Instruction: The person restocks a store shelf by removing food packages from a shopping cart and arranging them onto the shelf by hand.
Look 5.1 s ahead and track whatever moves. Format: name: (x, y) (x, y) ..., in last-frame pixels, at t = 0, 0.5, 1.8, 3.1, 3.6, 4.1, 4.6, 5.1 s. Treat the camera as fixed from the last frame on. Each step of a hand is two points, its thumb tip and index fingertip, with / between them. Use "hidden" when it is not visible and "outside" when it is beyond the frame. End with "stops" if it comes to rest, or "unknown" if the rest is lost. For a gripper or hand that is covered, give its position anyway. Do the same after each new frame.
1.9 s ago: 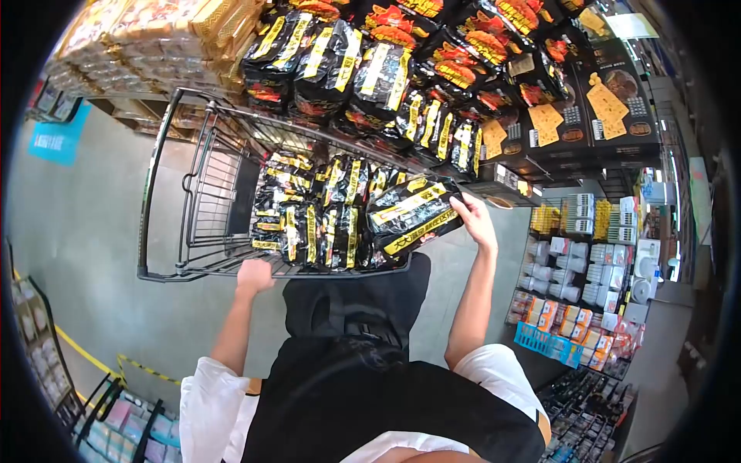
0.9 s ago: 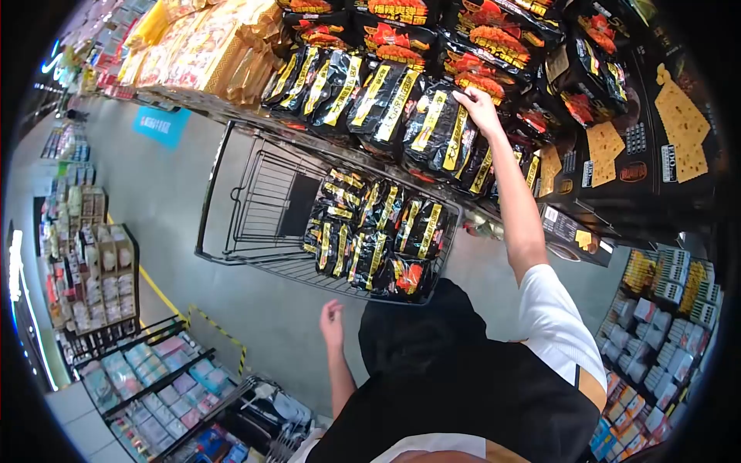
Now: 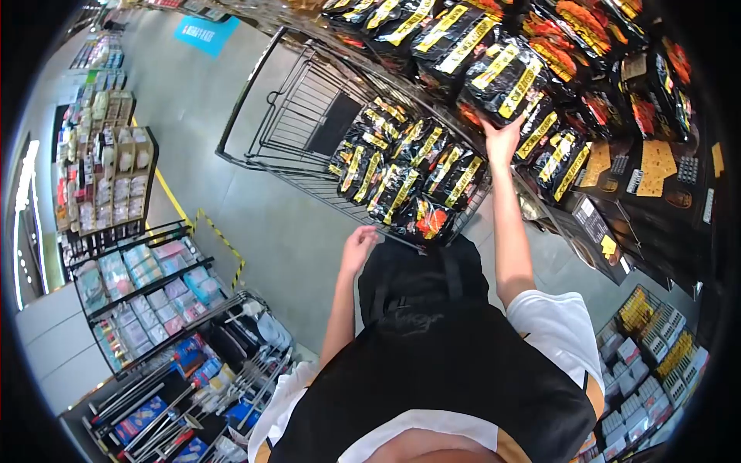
black and yellow noodle multipack: (361, 175) (361, 175) (384, 194) (551, 125) stops
black and yellow noodle multipack: (394, 193) (394, 193) (394, 193) (394, 193) (394, 193) (388, 192) (396, 195) (367, 173)
left hand: (371, 233)/(374, 228) (327, 182)/(325, 182) (344, 165)/(360, 162) (514, 138)/(524, 142) (410, 183)/(415, 180) (348, 205)/(349, 201) (346, 207)/(348, 203) (339, 200)/(333, 183)
right hand: (481, 118)/(519, 108) (419, 180)/(426, 172) (404, 178)/(410, 176) (549, 148)/(572, 145) (541, 185)/(543, 184) (399, 181)/(407, 167) (398, 169)/(404, 162) (380, 153)/(386, 155)

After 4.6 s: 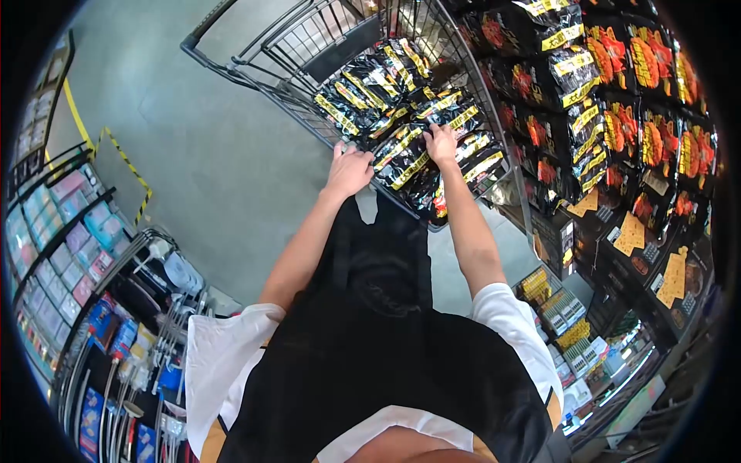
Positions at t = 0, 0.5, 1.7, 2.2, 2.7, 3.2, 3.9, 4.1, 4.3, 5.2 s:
black and yellow noodle multipack: (404, 156) (403, 132) (497, 235) (536, 210) (555, 197) (567, 187) (571, 180) (576, 177) stops
left hand: (369, 168)/(370, 162) (373, 161)/(370, 136) (506, 207)/(502, 223) (546, 215)/(543, 227) (563, 217)/(567, 224) (573, 214)/(580, 221) (506, 199)/(505, 200) (443, 173)/(443, 173) (399, 155)/(400, 156) (382, 390)/(415, 371)
right hand: (424, 134)/(432, 128) (428, 117)/(435, 123) (576, 275)/(571, 275) (605, 245)/(602, 244) (616, 221)/(616, 219) (568, 245)/(584, 238) (568, 227)/(590, 218) (569, 234)/(592, 232) (525, 254)/(540, 252) (448, 407)/(471, 391)

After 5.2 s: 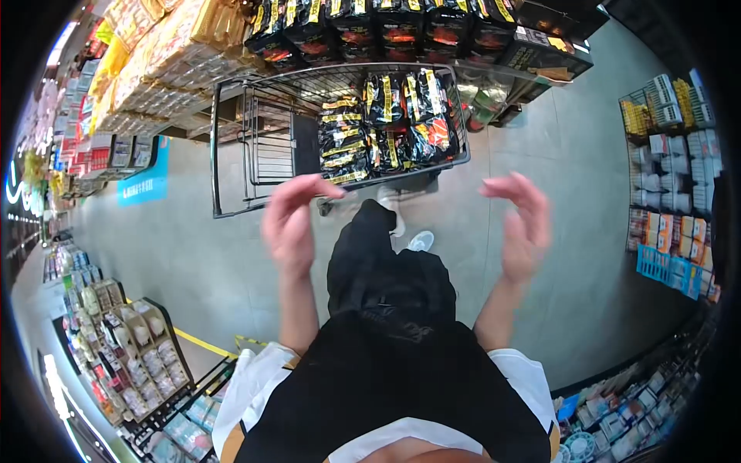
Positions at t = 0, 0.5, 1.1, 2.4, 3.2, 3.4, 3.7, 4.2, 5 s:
black and yellow noodle multipack: (383, 98) (383, 98) (383, 98) (383, 98) (378, 100) (361, 111) (321, 114) (250, 28) (255, 7)
left hand: (299, 208)/(311, 177) (87, 361)/(38, 321) (85, 300)/(99, 299) (306, 207)/(297, 194) (307, 200)/(298, 190) (301, 201)/(296, 190) stops
right hand: (506, 212)/(516, 172) (120, 383)/(56, 316) (105, 364)/(62, 317) (374, 134)/(373, 139) (377, 114)/(378, 119) (362, 122)/(363, 127) (325, 125)/(321, 128) (234, 48)/(232, 55) (236, 54)/(237, 58)

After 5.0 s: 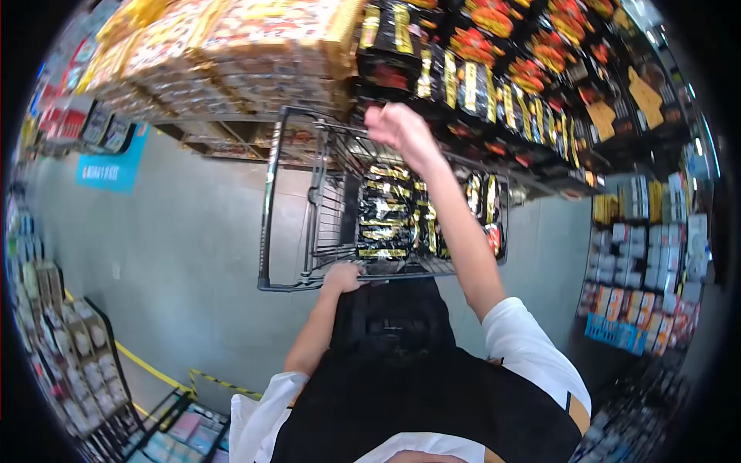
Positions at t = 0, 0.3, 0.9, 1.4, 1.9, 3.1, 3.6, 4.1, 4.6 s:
black, yellow and red noodle multipack: (491, 240) (491, 240) (491, 240) (480, 243) (487, 240) (443, 230) (466, 199) (466, 227) (462, 235)
right hand: (390, 113)/(384, 115) (447, 254)/(440, 257) (503, 243)/(506, 244) (494, 242)/(502, 242) (469, 247)/(482, 249) (480, 234)/(476, 226) (508, 203)/(504, 196) (506, 223)/(503, 217) (495, 236)/(492, 228)

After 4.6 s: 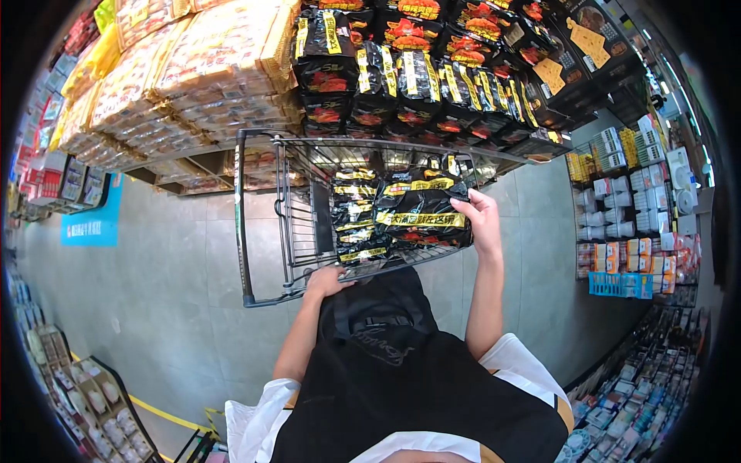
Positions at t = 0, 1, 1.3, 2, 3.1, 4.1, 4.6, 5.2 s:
black, yellow and red noodle multipack: (423, 210) (419, 213) (417, 213) (433, 184) (394, 49) (382, 44) stops
black and yellow noodle multipack: (452, 166) (452, 166) (452, 166) (452, 166) (452, 166) (452, 166) (446, 171) (441, 178)
left hand: (353, 284)/(344, 274) (353, 285)/(344, 274) (352, 284)/(344, 273) (353, 283)/(343, 274) (352, 239)/(340, 222) unknown
right hand: (453, 202)/(449, 195) (450, 208)/(445, 200) (446, 208)/(443, 201) (460, 175)/(483, 179) (415, 65)/(426, 48) unknown

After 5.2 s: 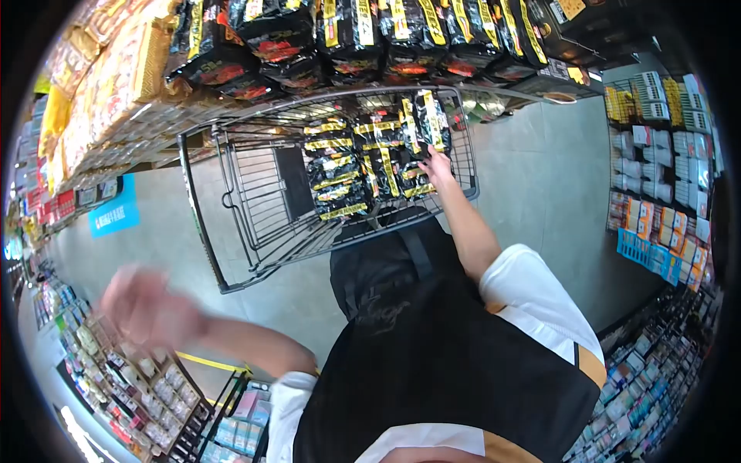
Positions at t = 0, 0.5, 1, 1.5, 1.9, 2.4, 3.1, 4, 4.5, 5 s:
black and yellow noodle multipack: (424, 123) (416, 155) (401, 26) outside (348, 21) (348, 21) (348, 21) hidden hidden hidden
left hand: (173, 302)/(160, 284) (305, 240)/(302, 244) (297, 234)/(297, 239) stops
right hand: (429, 145)/(426, 149) (440, 188)/(431, 182) (413, 90)/(405, 72) outside (375, 80)/(369, 93) (421, 192)/(420, 196) (414, 194)/(413, 198) (404, 180)/(394, 173) (403, 177)/(396, 176) (405, 178)/(403, 178)

